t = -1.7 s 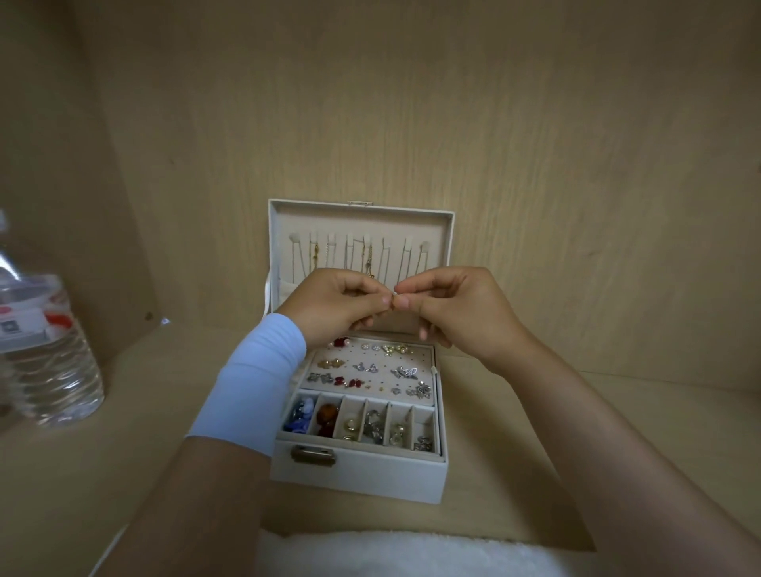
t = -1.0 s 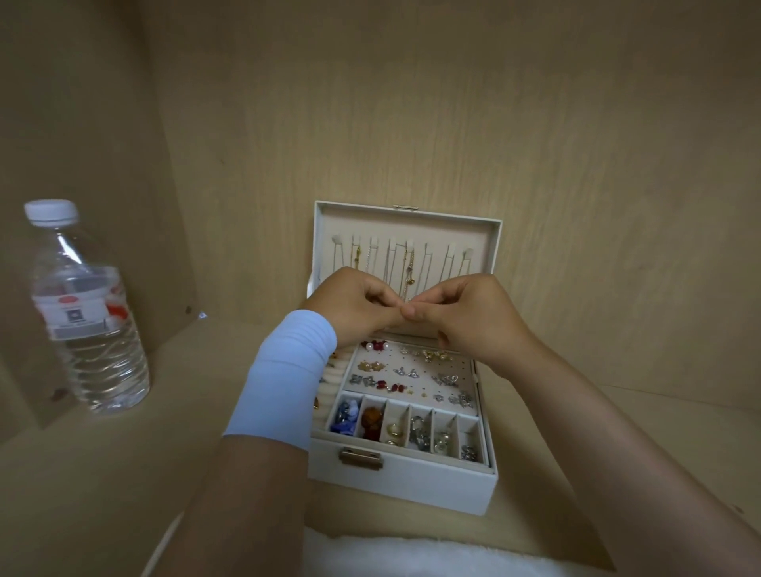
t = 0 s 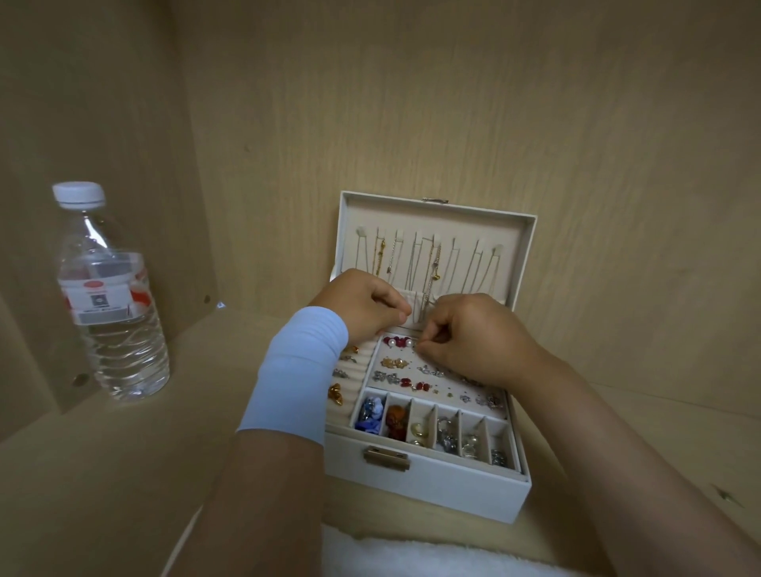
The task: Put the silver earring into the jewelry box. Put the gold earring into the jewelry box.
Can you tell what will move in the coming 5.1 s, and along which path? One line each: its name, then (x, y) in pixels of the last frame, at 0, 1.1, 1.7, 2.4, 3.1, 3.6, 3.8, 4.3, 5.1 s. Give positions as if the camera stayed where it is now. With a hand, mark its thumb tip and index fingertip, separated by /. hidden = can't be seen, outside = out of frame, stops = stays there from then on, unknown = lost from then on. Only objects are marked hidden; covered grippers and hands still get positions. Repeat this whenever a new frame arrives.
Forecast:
small silver earring: hidden (425, 297) (436, 288) (427, 346) (422, 347) (431, 354) stops
tiny gold stud earring: hidden hidden hidden hidden hidden hidden hidden (723, 493) (698, 419)
left hand: (404, 314)/(413, 309) (423, 300)/(423, 298) (427, 300)/(437, 290) (413, 336)/(421, 333) (415, 349)/(418, 348) (526, 345)/(527, 352) (629, 412)/(624, 415) (702, 483)/(716, 491) (695, 426)/(698, 423)
right hand: (417, 345)/(422, 349) (424, 310)/(424, 292) (440, 289)/(438, 288) (427, 347)/(435, 345) (429, 343)/(441, 361) (551, 350)/(550, 358) (665, 421)/(650, 419) (734, 500)/(707, 475) (698, 409)/(700, 436)

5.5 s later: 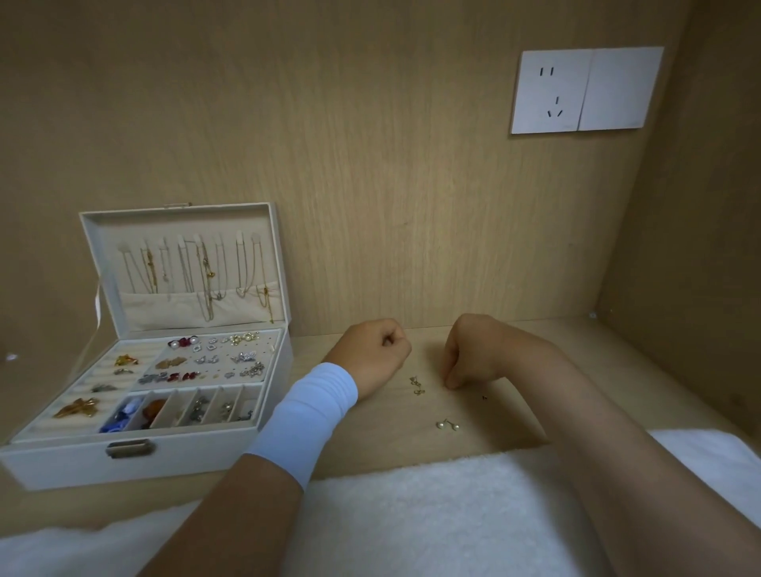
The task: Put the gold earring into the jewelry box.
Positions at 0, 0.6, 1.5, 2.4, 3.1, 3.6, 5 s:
tiny gold stud earring: (375, 329) (296, 316) (193, 299) (190, 299) (187, 306) (201, 326) hidden
tiny gold stud earring: (448, 385) (344, 318) (182, 291) (189, 367) hidden hidden hidden
left hand: (401, 344)/(405, 357) (293, 312)/(295, 325) (193, 301)/(197, 308) (175, 303)/(188, 298) (180, 308)/(188, 310) (196, 326)/(206, 324) (378, 369)/(383, 367)
right hand: (451, 389)/(445, 378) (347, 327)/(354, 336) (192, 292)/(192, 295) (199, 366)/(190, 362) (192, 319)/(192, 305) (202, 325)/(201, 325) (421, 353)/(409, 354)

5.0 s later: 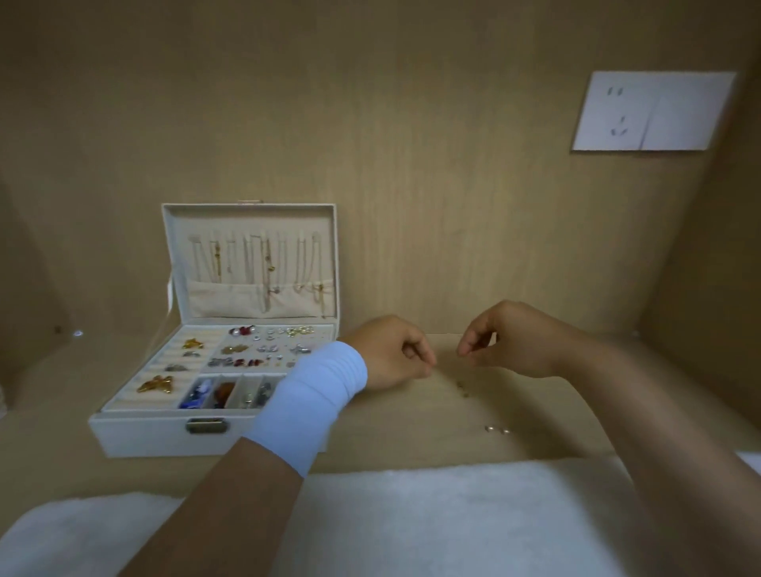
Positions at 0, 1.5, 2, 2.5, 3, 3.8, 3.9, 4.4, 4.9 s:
small gold earring: hidden (502, 358) (506, 353) (484, 343) (358, 290) (294, 290) (294, 290) (319, 317) (313, 329)
small gold earring: hidden (533, 405) (536, 409) (490, 372) (355, 295) (294, 296) (296, 296) (292, 293) (296, 286)
left hand: (431, 370)/(436, 368) (518, 396)/(523, 392) (541, 406)/(537, 399) (486, 370)/(490, 373) (355, 298)/(362, 301) (295, 295)/(299, 296) (295, 295)/(301, 296) (291, 293)/(294, 290) (294, 286)/(297, 286)
right hand: (471, 358)/(459, 357) (501, 354)/(497, 360) (509, 351)/(505, 357) (483, 344)/(485, 350) (364, 292)/(358, 300) (301, 300)/(299, 289) (304, 300)/(300, 291) (326, 317)/(323, 317) (317, 327)/(319, 328)

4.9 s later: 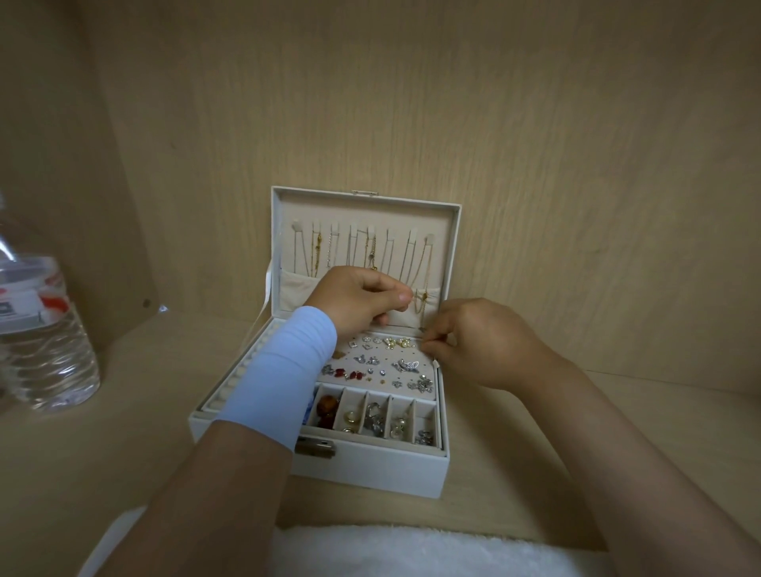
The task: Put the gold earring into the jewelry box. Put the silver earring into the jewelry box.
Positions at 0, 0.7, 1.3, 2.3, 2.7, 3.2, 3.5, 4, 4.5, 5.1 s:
small gold earring: (413, 294) (430, 287) (427, 341) (425, 325) (420, 340) (424, 343) hidden hidden hidden hidden
silver bead earring: (664, 513) (664, 513) (664, 513) (664, 513) (664, 513) (664, 513) (664, 513) (664, 513) (639, 487) (620, 430)
silver bead earring: (644, 505) (644, 505) (644, 505) (644, 505) (644, 505) (644, 505) (644, 505) (644, 505) (644, 505) (626, 473)
left hand: (409, 294)/(412, 294) (425, 286)/(428, 288) (410, 322)/(415, 325) (417, 313)/(422, 309) (411, 341)/(418, 336) (412, 342)/(419, 339) (483, 339)/(486, 336) (636, 468)/(635, 461) (582, 443)/(610, 447) (627, 473)/(629, 471)
right hand: (423, 342)/(422, 343) (426, 296)/(435, 285) (431, 339)/(431, 344) (428, 326)/(429, 326) (424, 348)/(424, 348) (428, 343)/(432, 347) (517, 348)/(515, 354) (658, 489)/(653, 470) (647, 490)/(629, 479) (623, 421)/(608, 432)

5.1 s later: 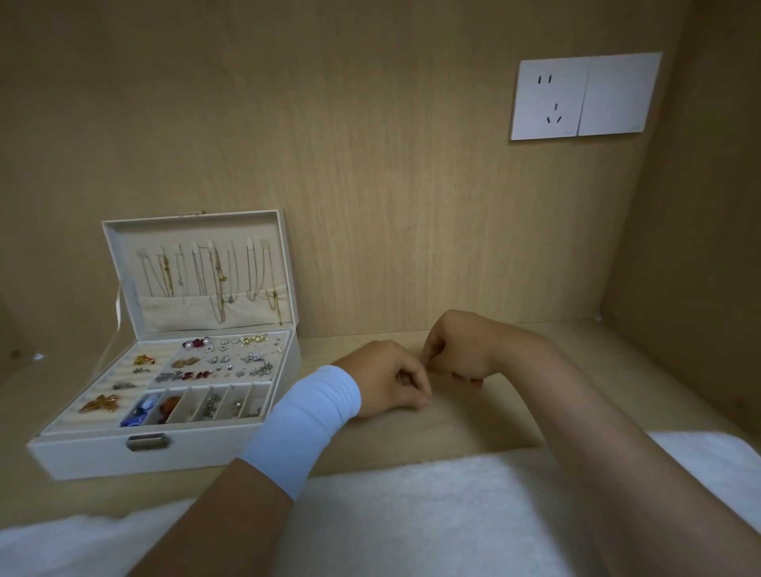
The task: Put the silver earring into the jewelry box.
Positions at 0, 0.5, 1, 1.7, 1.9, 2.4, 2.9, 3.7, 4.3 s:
silver bead earring: (428, 370) (303, 331) (219, 292) (233, 360) (233, 362) (228, 365) (219, 368) (219, 368) hidden
silver bead earring: (426, 402) (292, 327) (220, 299) (218, 310) (216, 304) (216, 302) (223, 298) (237, 355) (246, 360)
left hand: (429, 402)/(431, 400) (293, 326)/(296, 324) (219, 299)/(227, 307) (220, 308)/(217, 305) (217, 305)/(219, 302) (214, 301)/(219, 296) (222, 298)/(224, 296) (235, 346)/(236, 342) (246, 361)/(247, 357)
right hand: (431, 362)/(420, 374) (310, 327)/(301, 301) (223, 303)/(222, 287) (241, 363)/(232, 361) (237, 363)/(232, 362) (232, 365)/(230, 368) (221, 312)/(221, 296) (243, 360)/(240, 355) (248, 363)/(246, 360)

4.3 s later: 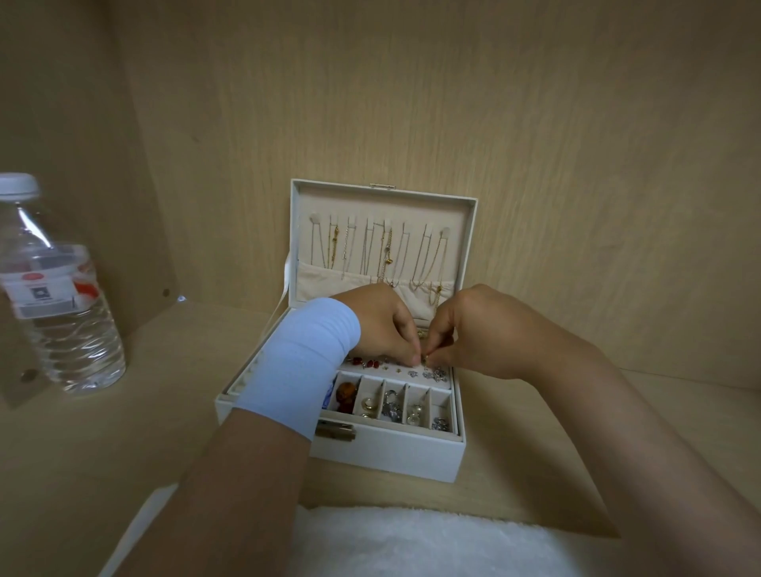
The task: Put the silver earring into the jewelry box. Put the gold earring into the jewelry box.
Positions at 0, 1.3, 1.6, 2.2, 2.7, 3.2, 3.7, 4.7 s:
gold earring: (586, 439) (586, 439) (586, 439) (576, 418) (433, 344) (432, 365) (431, 361) hidden
gold earring: (604, 433) (604, 433) (604, 433) (586, 414) (451, 328) (436, 308) (440, 319) (414, 321)
left hand: (420, 359)/(422, 356) (485, 335)/(487, 339) (589, 410)/(593, 408) (571, 411)/(574, 414) (428, 344)/(435, 345) (430, 361)/(439, 358) (432, 358)/(439, 353) (386, 297)/(395, 295)
right hand: (424, 363)/(423, 358) (522, 337)/(522, 346) (626, 415)/(595, 407) (593, 412)/(592, 417) (456, 337)/(455, 327) (441, 315)/(434, 302) (448, 322)/(443, 317) (415, 326)/(411, 323)

